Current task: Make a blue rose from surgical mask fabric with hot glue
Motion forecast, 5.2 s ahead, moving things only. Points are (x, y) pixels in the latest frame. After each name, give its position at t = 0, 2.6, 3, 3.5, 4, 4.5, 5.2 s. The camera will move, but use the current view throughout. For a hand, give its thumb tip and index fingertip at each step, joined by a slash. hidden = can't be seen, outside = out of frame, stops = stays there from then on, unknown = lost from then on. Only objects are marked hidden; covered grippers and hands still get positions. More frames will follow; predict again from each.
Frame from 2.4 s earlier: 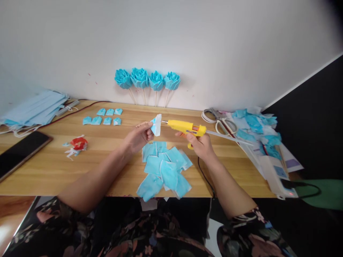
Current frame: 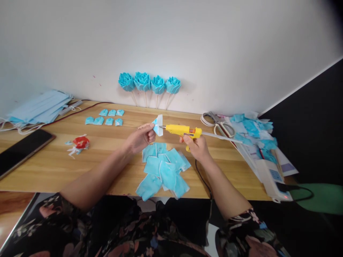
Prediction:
yellow hot glue gun: (184, 131) (218, 145) stops
folded blue mask fabric petal: (158, 126) (153, 121) (153, 121) (158, 124) (160, 128) (163, 133) (164, 136)
left hand: (156, 123)/(149, 131) (150, 118)/(144, 127) (151, 118)/(145, 127) (155, 124)/(148, 132) (159, 127)/(153, 133) (163, 131)/(156, 137) (165, 135)/(159, 139)

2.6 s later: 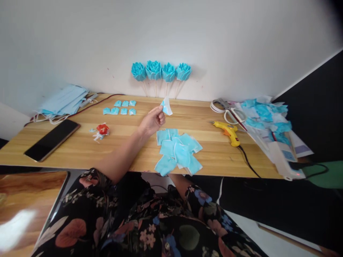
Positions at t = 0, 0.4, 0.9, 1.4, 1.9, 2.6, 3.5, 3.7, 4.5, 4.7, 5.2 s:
folded blue mask fabric petal: (167, 107) (167, 106) (172, 108) (173, 113) (176, 118) (177, 120) (176, 118) (177, 117) (176, 115) stops
left hand: (164, 104)/(158, 113) (165, 104)/(159, 113) (170, 108)/(163, 116) (173, 110)/(167, 118) (176, 115)/(170, 122) (179, 119)/(173, 124) (176, 114)/(171, 121) stops

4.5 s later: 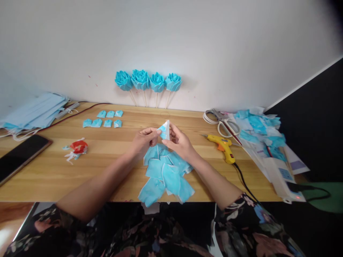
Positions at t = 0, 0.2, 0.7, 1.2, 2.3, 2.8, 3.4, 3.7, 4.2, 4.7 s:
folded blue mask fabric petal: (165, 131) (165, 130) (166, 130) (167, 132) (163, 128) (169, 138) (170, 141) (169, 138) (169, 139) (171, 138)
left hand: (163, 130)/(157, 138) (164, 131)/(158, 138) (164, 130)/(159, 139) (163, 131)/(158, 141) (161, 129)/(153, 141) (167, 137)/(162, 144) (169, 139)/(163, 145) (168, 137)/(161, 144) (168, 138)/(163, 144) (169, 140)/(169, 142)
right hand: (162, 140)/(164, 121) (164, 138)/(165, 121) (167, 135)/(166, 120) (172, 131)/(169, 118) (167, 136)/(166, 119) (174, 129)/(171, 116) (172, 132)/(169, 118) (178, 127)/(170, 118) (169, 136)/(166, 121) (171, 136)/(169, 119)

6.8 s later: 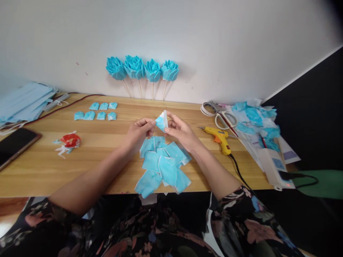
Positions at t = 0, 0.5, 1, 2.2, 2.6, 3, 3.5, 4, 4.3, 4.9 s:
folded blue mask fabric petal: (162, 122) (162, 125) (162, 125) (166, 131) (163, 131) (164, 130) (164, 133) (161, 133) (159, 130) (162, 133)
left hand: (157, 122)/(154, 127) (156, 120)/(158, 128) (156, 120)/(156, 130) (163, 128)/(161, 134) (156, 120)/(162, 133) (161, 125)/(162, 132) (165, 131)/(163, 135) (161, 128)/(158, 133) (160, 126)/(156, 131) (163, 130)/(161, 133)
right hand: (164, 129)/(163, 112) (164, 130)/(163, 112) (164, 130)/(163, 112) (170, 123)/(169, 109) (170, 123)/(169, 109) (170, 122)/(169, 108) (167, 125)/(167, 108) (167, 128)/(160, 113) (169, 127)/(163, 110) (168, 123)/(164, 115)

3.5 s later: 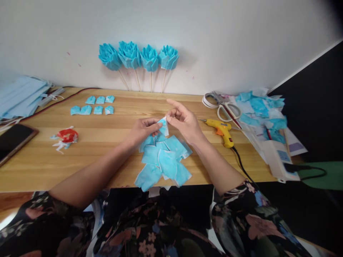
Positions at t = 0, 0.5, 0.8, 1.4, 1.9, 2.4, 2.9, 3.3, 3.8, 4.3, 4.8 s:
left hand: (164, 124)/(163, 128) (160, 121)/(157, 127) (159, 119)/(155, 125) (162, 122)/(161, 126) (163, 122)/(160, 126) (164, 124)/(160, 128) (164, 124)/(161, 128) (163, 123)/(156, 131) (165, 125)/(157, 133) (161, 117)/(161, 123) (163, 124)/(159, 127)
right hand: (166, 117)/(166, 100) (167, 121)/(159, 105) (169, 120)/(162, 101) (167, 116)/(163, 107) (165, 120)/(161, 107) (167, 120)/(162, 106) (167, 118)/(163, 105) (164, 122)/(161, 106) (164, 125)/(159, 107) (166, 123)/(162, 104) (161, 129)/(156, 106)

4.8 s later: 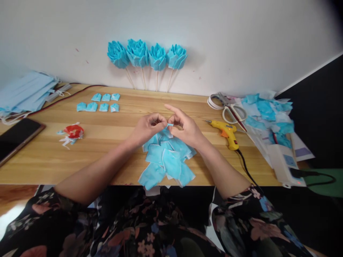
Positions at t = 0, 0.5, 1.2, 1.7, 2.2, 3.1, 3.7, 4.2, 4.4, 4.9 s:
folded blue mask fabric petal: (168, 130) (167, 127) (169, 127) (163, 119) (163, 118) (165, 120) (165, 119) (165, 121) (166, 121) (169, 116)
left hand: (169, 124)/(164, 126) (167, 120)/(162, 123) (171, 124)/(167, 127) (164, 115)/(160, 119) (164, 117)/(161, 120) (167, 119)/(164, 122) (170, 122)/(165, 124) (168, 124)/(162, 128) (168, 124)/(163, 127) (166, 118)/(164, 117)
right hand: (166, 128)/(163, 105) (171, 119)/(167, 104) (171, 119)/(168, 104) (174, 121)/(167, 117) (169, 124)/(167, 124) (168, 123)/(166, 105) (170, 120)/(167, 105) (170, 122)/(167, 104) (170, 123)/(166, 105) (173, 119)/(172, 99)

